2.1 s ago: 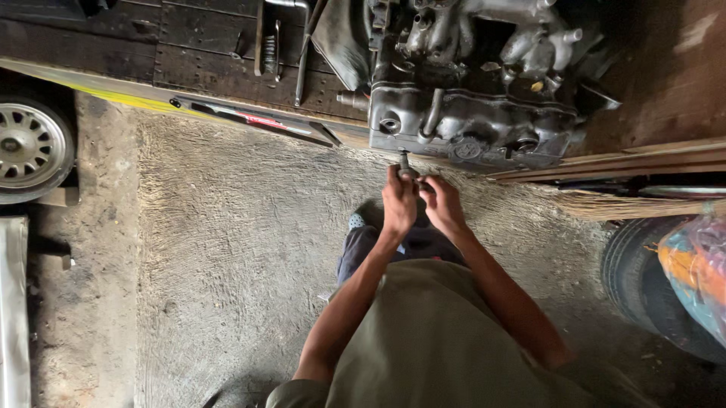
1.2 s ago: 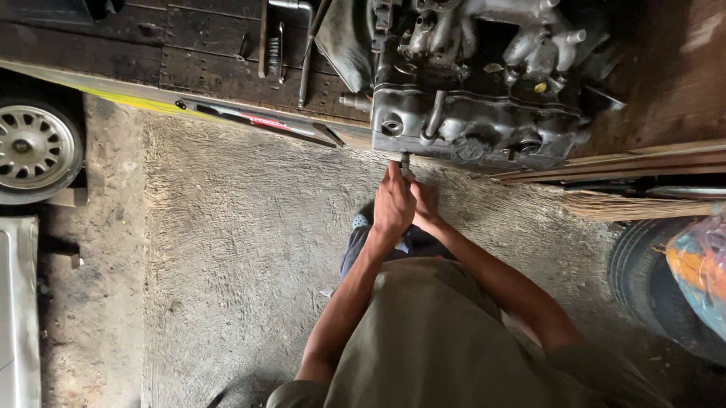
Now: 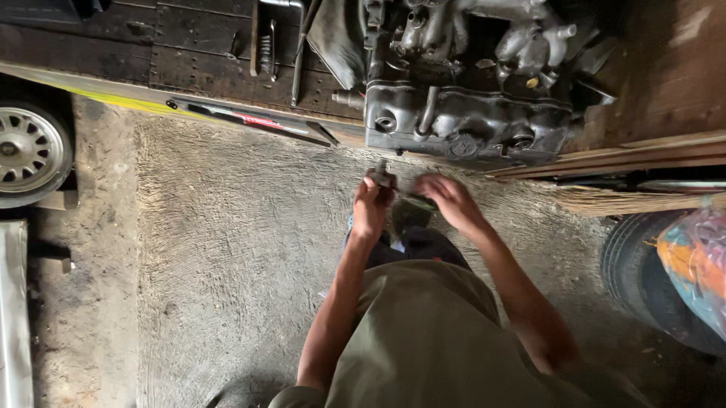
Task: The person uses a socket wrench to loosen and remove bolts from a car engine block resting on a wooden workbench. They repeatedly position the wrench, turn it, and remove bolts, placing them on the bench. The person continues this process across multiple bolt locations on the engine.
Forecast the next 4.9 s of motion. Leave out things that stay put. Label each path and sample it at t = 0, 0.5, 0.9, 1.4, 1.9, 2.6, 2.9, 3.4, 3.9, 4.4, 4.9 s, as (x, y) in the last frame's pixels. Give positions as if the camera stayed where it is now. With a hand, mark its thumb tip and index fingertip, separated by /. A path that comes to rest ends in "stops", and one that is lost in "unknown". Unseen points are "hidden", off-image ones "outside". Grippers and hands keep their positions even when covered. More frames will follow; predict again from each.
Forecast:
ratchet socket wrench: (397, 192) (373, 194) (367, 198) (366, 198) (356, 197) (357, 199) (354, 196) (365, 208) (360, 212) (348, 214) (351, 214)
left hand: (367, 177)/(381, 170) (350, 179)/(364, 177) (345, 188)/(348, 177) (347, 185)/(353, 177) (339, 180)/(354, 183) (347, 183)/(358, 189) (341, 182)/(350, 188) (350, 197)/(361, 197) (346, 199)/(355, 198) (338, 205)/(344, 200) (340, 203)/(348, 209)
right hand: (420, 185)/(414, 183) (412, 150)/(401, 155) (401, 154)/(397, 158) (411, 154)/(405, 158) (413, 155)/(400, 163) (412, 156)/(402, 162) (413, 154)/(406, 159) (394, 155)/(390, 159) (412, 152)/(406, 157) (409, 149)/(402, 158) (407, 152)/(400, 154)

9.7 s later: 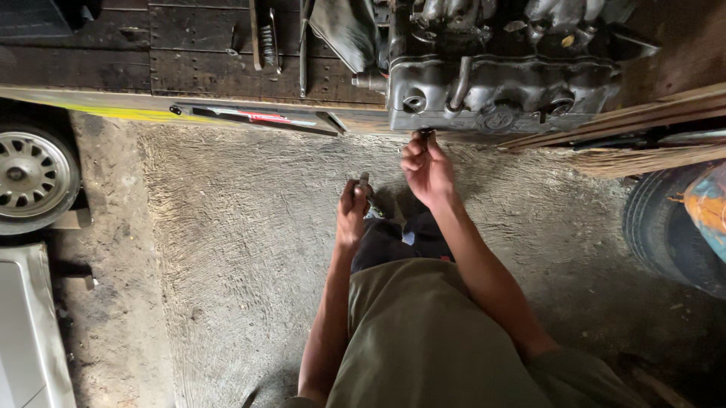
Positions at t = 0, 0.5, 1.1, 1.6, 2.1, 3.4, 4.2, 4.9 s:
ratchet socket wrench: (369, 197) (362, 205) (361, 206) (363, 197) (387, 120) (385, 112) (383, 117) (384, 118)
left hand: (360, 189)/(366, 190) (352, 194)/(359, 200) (354, 196)/(361, 200) (357, 191)/(363, 194) (389, 120)/(385, 113) (412, 113)/(388, 103) (411, 116)/(384, 105) (412, 118)/(385, 108)
right hand: (433, 135)/(421, 140) (432, 129)/(424, 137) (422, 133)/(421, 137) (426, 128)/(417, 138) (437, 115)/(429, 129) (427, 122)/(421, 135) stops

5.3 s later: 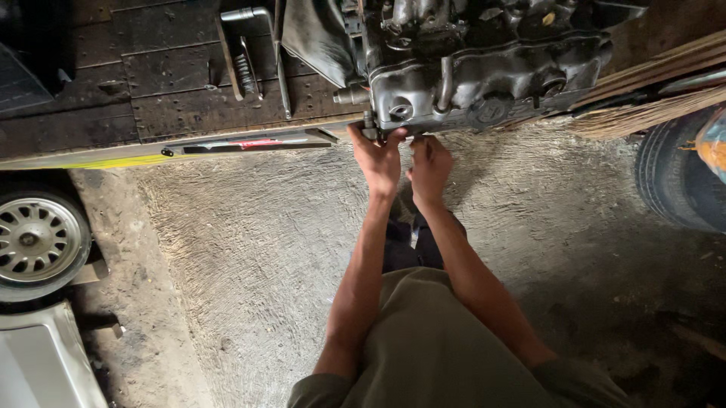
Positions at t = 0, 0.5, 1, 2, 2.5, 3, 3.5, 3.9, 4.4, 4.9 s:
ratchet socket wrench: (373, 133) (372, 130) (375, 130) (367, 120) (371, 126) (370, 128) (359, 196) (362, 217) stops
left hand: (401, 127)/(374, 122) (400, 126)/(370, 120) (404, 128)/(372, 120) (384, 119)/(369, 105) (389, 125)/(372, 108) (395, 125)/(376, 115) (365, 187)/(359, 187) (371, 210)/(365, 211) (379, 204)/(373, 205) (376, 207)/(372, 210)
right hand: (421, 138)/(412, 148) (426, 128)/(422, 143) (418, 132)/(417, 149) (424, 125)/(419, 137) (422, 130)/(421, 147) (429, 134)/(415, 142) (433, 136)/(428, 138) (426, 133)/(418, 142) (430, 135)/(424, 137) (432, 135)/(429, 132)

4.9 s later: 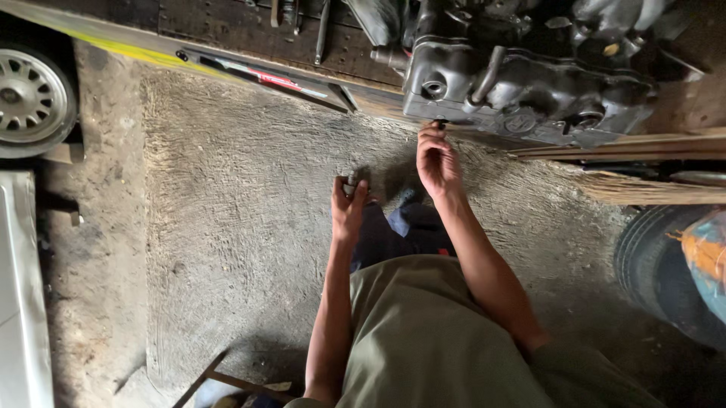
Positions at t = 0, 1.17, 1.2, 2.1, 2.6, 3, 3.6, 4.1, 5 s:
ratchet socket wrench: (352, 187) (361, 184) (362, 184) (356, 185) (357, 189) (351, 189) (367, 184) (423, 160) (438, 149)
left hand: (363, 182)/(358, 183) (367, 176)/(365, 175) (367, 174)/(366, 175) (356, 178)/(353, 182) (358, 181)/(355, 183) (352, 182)/(350, 185) (355, 171)/(361, 173) (403, 144)/(417, 147) (438, 151)/(432, 145)
right hand: (441, 128)/(439, 124) (440, 124)/(426, 130) (439, 125)/(425, 129) (431, 127)/(424, 131) (441, 127)/(435, 129) (432, 128)/(429, 129) (442, 150)/(421, 148) (448, 171)/(449, 167) (444, 164)/(434, 166)

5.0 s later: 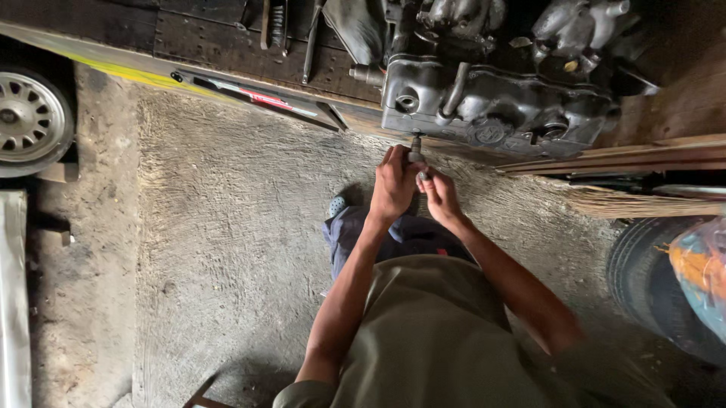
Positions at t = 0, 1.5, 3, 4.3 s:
ratchet socket wrench: (420, 163) (434, 163) (470, 189) (471, 173)
left hand: (418, 164)/(411, 158) (419, 161)/(418, 153) (421, 138)/(420, 135) (403, 129)/(413, 134)
right hand: (427, 177)/(418, 179) (448, 167)/(447, 169) (479, 202)/(472, 210) (479, 178)/(471, 190)

